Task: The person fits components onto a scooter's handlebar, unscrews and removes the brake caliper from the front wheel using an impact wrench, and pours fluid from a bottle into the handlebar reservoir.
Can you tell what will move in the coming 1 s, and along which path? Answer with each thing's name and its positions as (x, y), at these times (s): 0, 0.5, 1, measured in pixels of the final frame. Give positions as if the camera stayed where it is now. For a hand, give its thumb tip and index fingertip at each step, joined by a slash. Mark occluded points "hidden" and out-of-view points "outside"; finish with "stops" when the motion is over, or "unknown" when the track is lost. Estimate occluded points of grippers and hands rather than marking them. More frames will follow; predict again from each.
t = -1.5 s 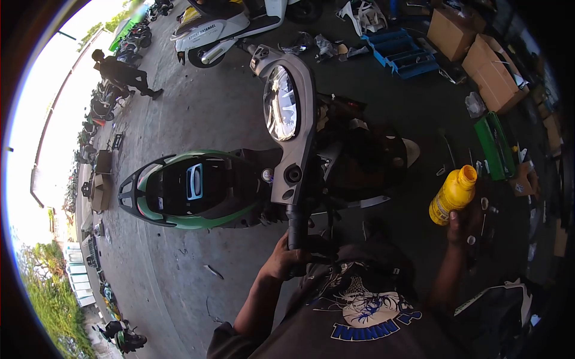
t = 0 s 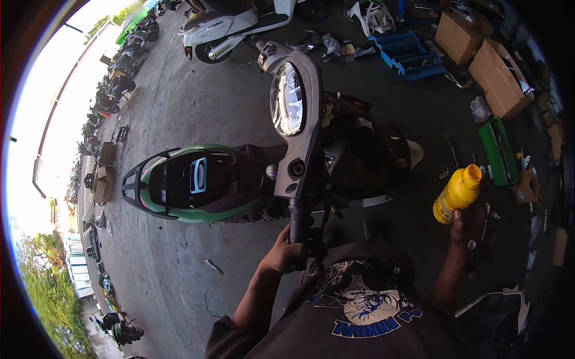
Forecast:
yellow plastic bottle: (457, 194) (442, 194) (332, 221)
left hand: (308, 249)/(312, 220) (313, 255)/(312, 219) (297, 255)/(302, 222)
right hand: (455, 212)/(469, 184) (441, 212)/(457, 174) (330, 234)/(331, 210)

